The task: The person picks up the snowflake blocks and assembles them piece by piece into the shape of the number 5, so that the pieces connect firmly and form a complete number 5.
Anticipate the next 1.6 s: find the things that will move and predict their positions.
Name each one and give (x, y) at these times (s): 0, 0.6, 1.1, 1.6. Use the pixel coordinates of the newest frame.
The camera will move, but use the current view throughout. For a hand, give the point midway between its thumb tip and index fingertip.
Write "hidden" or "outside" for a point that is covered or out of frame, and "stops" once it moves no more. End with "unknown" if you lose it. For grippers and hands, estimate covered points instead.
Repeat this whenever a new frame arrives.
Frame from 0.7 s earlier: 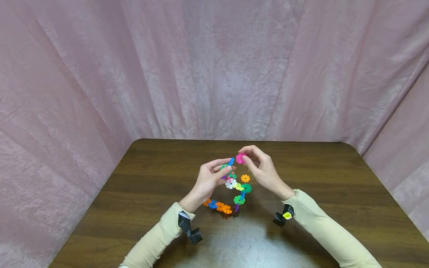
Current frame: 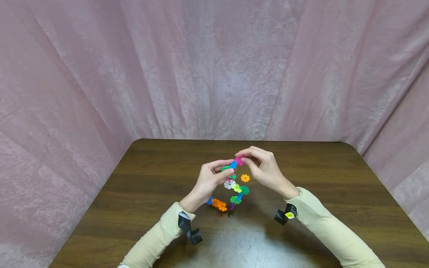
multicolored snowflake block assembly: (229, 184) (234, 182) (234, 179) (236, 178)
pink snowflake block: (239, 161) (242, 158) (241, 154) (235, 148)
left hand: (231, 165) (235, 161) (235, 158) (231, 152)
right hand: (237, 158) (238, 154) (237, 150) (238, 144)

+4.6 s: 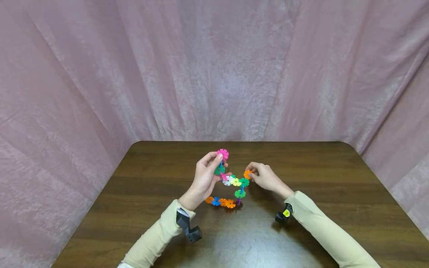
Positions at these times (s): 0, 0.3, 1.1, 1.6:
orange snowflake block: (248, 174) (246, 170) (240, 161) (236, 155)
right hand: (245, 174) (242, 168) (239, 159) (236, 156)

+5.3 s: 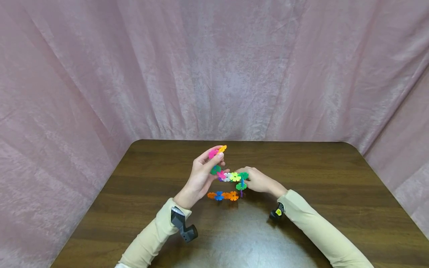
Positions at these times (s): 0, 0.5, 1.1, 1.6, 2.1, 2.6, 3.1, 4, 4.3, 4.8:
multicolored snowflake block assembly: (227, 177) (223, 175) (220, 173) (221, 175) (223, 176) (222, 177) (223, 177) (224, 178) (226, 180) (227, 181)
pink snowflake block: (213, 153) (207, 151) (204, 150) (207, 151) (211, 153) (210, 154) (211, 154) (214, 155) (218, 157) (221, 159)
orange snowflake block: (223, 149) (216, 146) (211, 145) (214, 147) (219, 149) (219, 149) (220, 150) (224, 152) (227, 155) (230, 157)
green snowflake block: hidden hidden (246, 186) (250, 184) (246, 178) (244, 173) (244, 168) (242, 158) (241, 154) (240, 155)
left hand: (220, 150) (214, 147) (209, 146) (213, 148) (217, 150) (217, 151) (217, 151) (222, 153) (225, 155) (229, 158)
right hand: (235, 177) (240, 185) (242, 186) (247, 185) (243, 175) (241, 169) (241, 164) (240, 154) stops

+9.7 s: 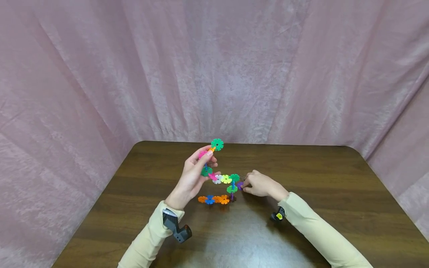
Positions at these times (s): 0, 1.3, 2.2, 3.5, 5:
multicolored snowflake block assembly: (218, 179) (225, 183) (225, 182) (224, 188) (226, 190)
pink snowflake block: (202, 154) (209, 156) (209, 156) (213, 159) (213, 161)
orange snowflake block: (212, 150) (217, 152) (219, 151) (227, 155) hidden
green snowflake block: (217, 144) (222, 146) (223, 146) (232, 152) (233, 157)
purple snowflake block: (240, 185) (250, 185) (243, 165) (243, 154) (239, 160)
left hand: (211, 150) (215, 150) (216, 149) (226, 153) (229, 156)
right hand: (241, 189) (247, 187) (241, 165) (242, 158) (236, 164)

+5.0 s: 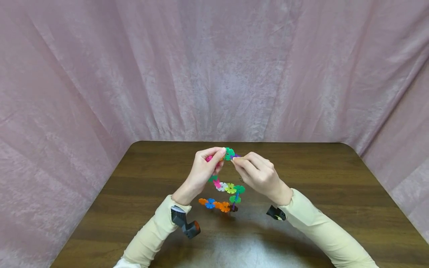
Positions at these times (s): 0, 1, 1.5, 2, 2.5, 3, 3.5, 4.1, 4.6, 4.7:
brown snowflake block: (244, 178) (244, 178) (244, 178) (244, 178) (243, 177) (245, 179) (246, 180) (245, 176) (245, 170) (245, 169)
left hand: (225, 153) (232, 160) stops
right hand: (232, 161) (239, 162) (244, 158) (241, 167) (240, 175) (242, 180) (243, 182) (243, 173) (242, 168) (242, 166)

